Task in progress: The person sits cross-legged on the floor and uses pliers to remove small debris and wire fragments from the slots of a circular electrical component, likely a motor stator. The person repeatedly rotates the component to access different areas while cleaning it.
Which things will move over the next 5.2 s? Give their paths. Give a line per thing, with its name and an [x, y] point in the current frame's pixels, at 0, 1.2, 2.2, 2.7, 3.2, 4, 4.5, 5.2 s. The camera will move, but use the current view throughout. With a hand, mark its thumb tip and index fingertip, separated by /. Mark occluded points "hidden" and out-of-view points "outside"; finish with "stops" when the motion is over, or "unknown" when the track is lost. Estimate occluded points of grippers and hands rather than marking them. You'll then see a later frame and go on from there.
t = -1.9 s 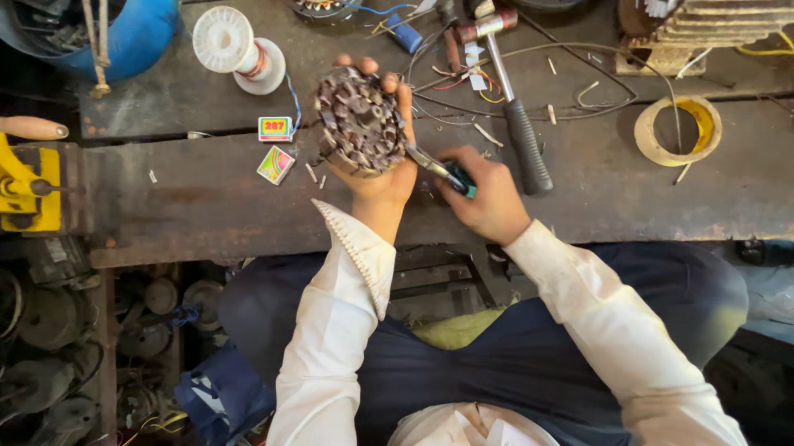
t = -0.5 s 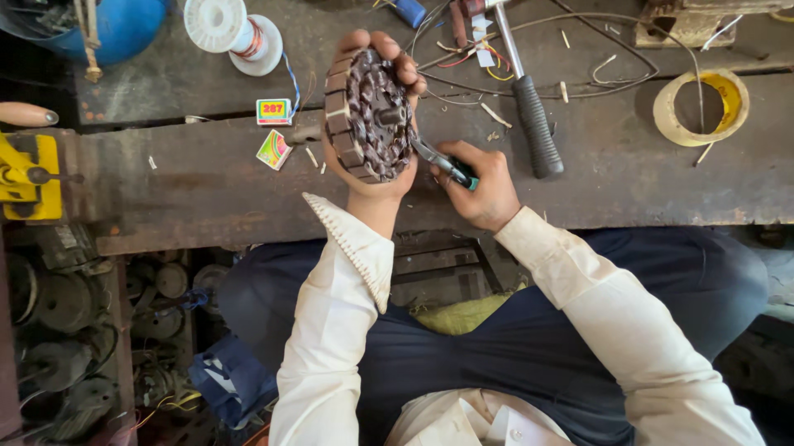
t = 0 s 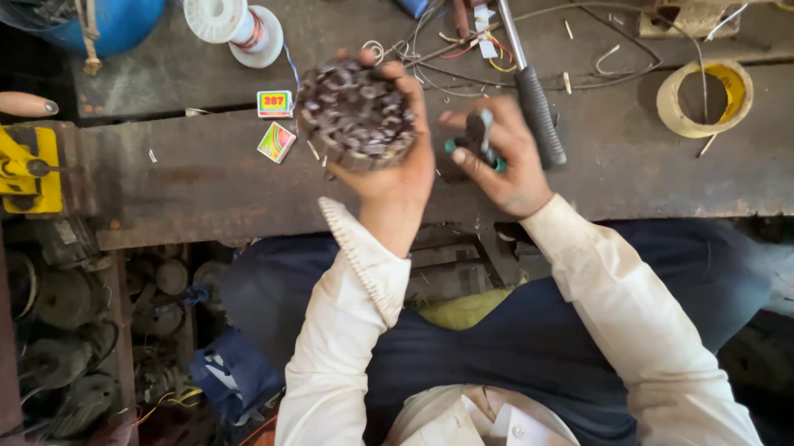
circular motor stator: [356, 115] [359, 100] [376, 115] [367, 115] [350, 108] [332, 121] [361, 131] [371, 129]
green-handled pliers: [480, 139] [583, 96] [520, 119] [508, 106] [465, 136] [423, 182] [429, 184] [445, 181]
left hand: [309, 107]/[340, 57] [306, 83]/[346, 46] [354, 107]/[367, 58] [339, 110]/[352, 67] [325, 105]/[337, 63] [291, 111]/[298, 69] [321, 120]/[334, 79] [329, 124]/[348, 73]
right hand: [457, 155]/[457, 129] [557, 116]/[560, 111] [555, 114]/[540, 156] [502, 122]/[495, 111] [457, 155]/[462, 153] [429, 215]/[421, 170] [432, 211]/[430, 180] [439, 206]/[437, 182]

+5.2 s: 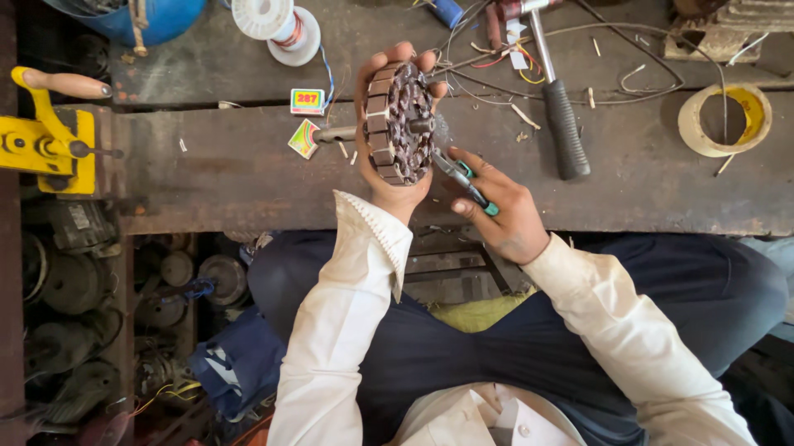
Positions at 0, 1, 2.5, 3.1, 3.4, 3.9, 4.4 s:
circular motor stator: [399, 123] [413, 115] [417, 137] [407, 117] [413, 135] [395, 133] [389, 135]
green-handled pliers: [464, 180] [465, 172] [465, 177] [476, 173] [465, 180] [457, 201] [468, 162]
left hand: [360, 115]/[381, 67] [373, 101]/[400, 50] [376, 119]/[412, 81] [366, 97]/[378, 58] [373, 119]/[401, 78] [361, 106]/[377, 73] [360, 102]/[371, 73]
right hand: [457, 205]/[456, 181] [448, 183]/[459, 174] [489, 203]/[467, 194] [488, 196]/[470, 188] [493, 216]/[458, 181] [468, 233]/[456, 232] [500, 199]/[478, 162]

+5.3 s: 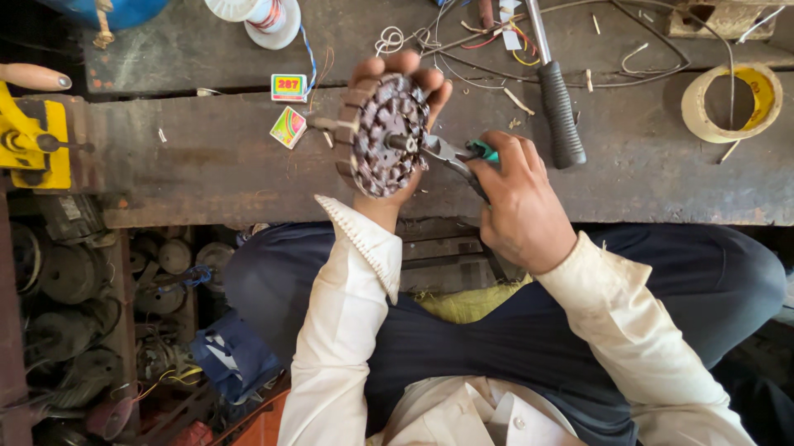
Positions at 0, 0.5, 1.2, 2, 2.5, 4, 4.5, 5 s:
circular motor stator: [385, 134] [421, 80] [431, 89] [433, 86] [432, 94] [420, 87] [427, 95] [420, 87]
green-handled pliers: [462, 160] [503, 122] [506, 114] [512, 114] [508, 119] [505, 100] [509, 115] [511, 106]
left hand: [354, 93]/[376, 71] [356, 63]/[400, 58] [439, 31]/[422, 35] [443, 30]/[422, 38] [448, 40]/[431, 41] [411, 29]/[402, 39] [429, 40]/[416, 44] [417, 24]/[408, 42]
right hand: [495, 202]/[472, 164] [528, 171]/[518, 134] [530, 158]/[513, 117] [537, 157]/[526, 125] [540, 158]/[529, 128] [537, 133]/[527, 106] [543, 149]/[528, 120] [544, 138]/[529, 112]

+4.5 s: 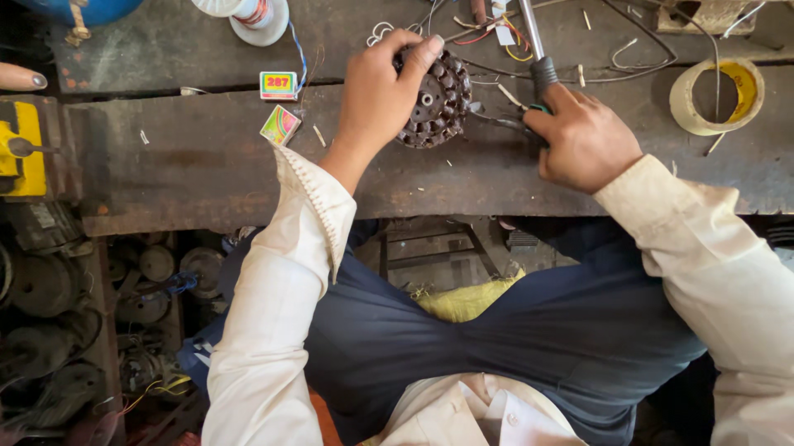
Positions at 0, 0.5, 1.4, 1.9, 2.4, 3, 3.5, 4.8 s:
circular motor stator: [434, 100] [428, 92] [432, 108] [433, 118] [439, 110] [441, 115] [439, 119] [430, 119]
green-handled pliers: [514, 120] [518, 111] [522, 124] [513, 134] [522, 117] [538, 123] [525, 129] [514, 125]
left hand: [439, 45]/[423, 49] [427, 30]/[414, 47] [422, 56]/[413, 59] [429, 67]/[421, 68] [436, 60]/[421, 63] [453, 89]/[429, 69] [456, 92]/[435, 74] [445, 89]/[423, 69]
right hand: [547, 153]/[533, 125] [551, 142]/[536, 117] [554, 148]/[548, 131] [541, 162]/[536, 146] [538, 136]/[553, 82] [561, 144]/[550, 96] [544, 143]/[540, 104] [548, 140]/[534, 120]

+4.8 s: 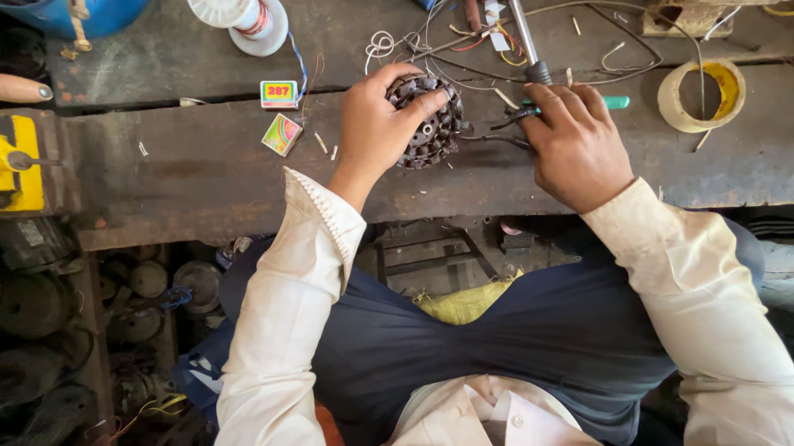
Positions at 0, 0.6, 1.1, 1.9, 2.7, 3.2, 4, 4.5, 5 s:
circular motor stator: [427, 124] [424, 125] [420, 119] [416, 108] [416, 104] [421, 116] [426, 122] [417, 124] [413, 121]
green-handled pliers: [509, 128] [508, 132] [510, 124] [513, 108] [502, 110] [493, 139] [487, 142] [482, 140] [480, 154]
left hand: [441, 95]/[418, 76] [435, 94]/[415, 74] [425, 80]/[409, 71] [404, 52]/[399, 64] [402, 49]/[396, 57] [423, 70]/[411, 71] [433, 80]/[417, 76] [420, 80]/[407, 79] [421, 76]/[408, 74]
right hand: [542, 142]/[528, 122] [543, 154]/[533, 133] [535, 143]/[535, 90] [528, 113]/[519, 86] [539, 143]/[523, 116] [518, 171]/[503, 148] [517, 177]/[502, 151] [511, 167]/[500, 148] [512, 183]/[498, 174]

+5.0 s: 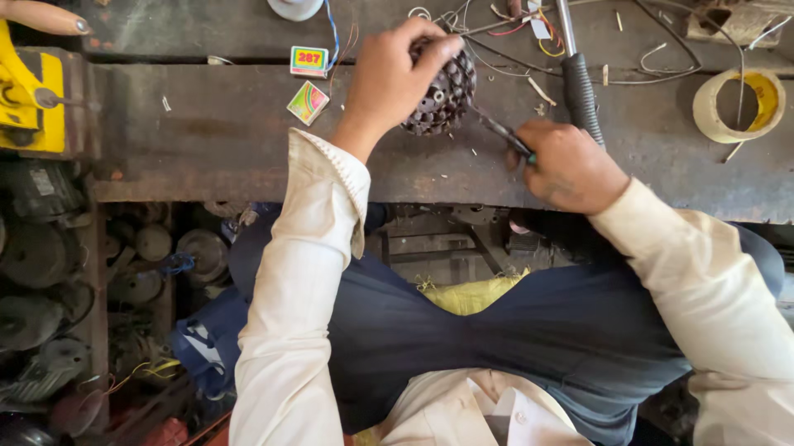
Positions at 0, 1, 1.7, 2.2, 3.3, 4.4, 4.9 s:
circular motor stator: [442, 90] [453, 107] [462, 99] [462, 99] [462, 99] [442, 109] [459, 104]
green-handled pliers: [504, 134] [629, 62] [640, 62] [608, 67] [582, 52] [646, 67] [549, 109]
left hand: [456, 42]/[441, 41] [477, 77]/[455, 67] [546, 142]/[543, 127] [504, 103]/[530, 141] [458, 65]/[432, 23] [421, 59]/[430, 64] [457, 73]/[454, 45]
right hand: [533, 167]/[520, 156] [593, 102]/[594, 67] [643, 82]/[597, 102] [623, 84]/[614, 46] [583, 72]/[592, 62] [619, 105]/[627, 86] [549, 160]/[531, 152]

